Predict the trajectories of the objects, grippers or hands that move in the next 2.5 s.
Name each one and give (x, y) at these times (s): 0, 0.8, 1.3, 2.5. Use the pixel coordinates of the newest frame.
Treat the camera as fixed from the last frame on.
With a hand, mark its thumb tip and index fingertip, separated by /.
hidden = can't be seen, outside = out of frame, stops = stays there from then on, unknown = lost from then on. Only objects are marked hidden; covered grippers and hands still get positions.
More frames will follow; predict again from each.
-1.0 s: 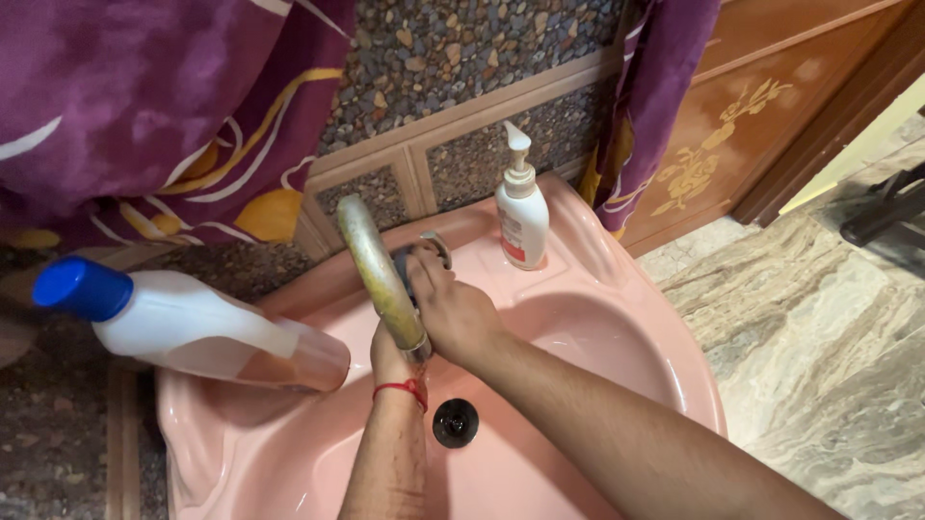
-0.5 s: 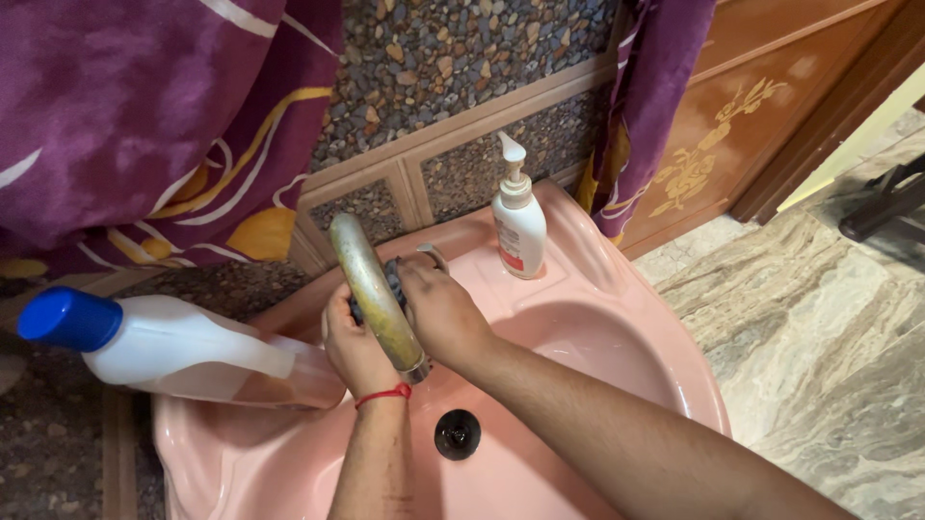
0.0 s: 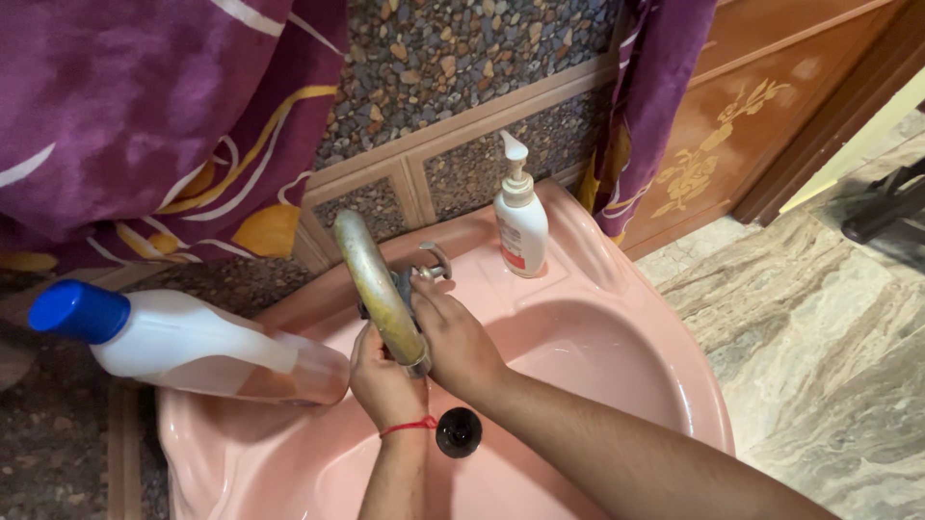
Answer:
dark grey-blue scrubbing cloth: (403, 287) (404, 283) (394, 280) (358, 271)
left hand: (417, 323)/(395, 305) (392, 314)/(389, 299) (373, 300)/(370, 295) (362, 279)/(357, 272)
right hand: (416, 332)/(413, 287) (424, 321)/(411, 286) (396, 312)/(405, 284) (391, 287)/(387, 262)

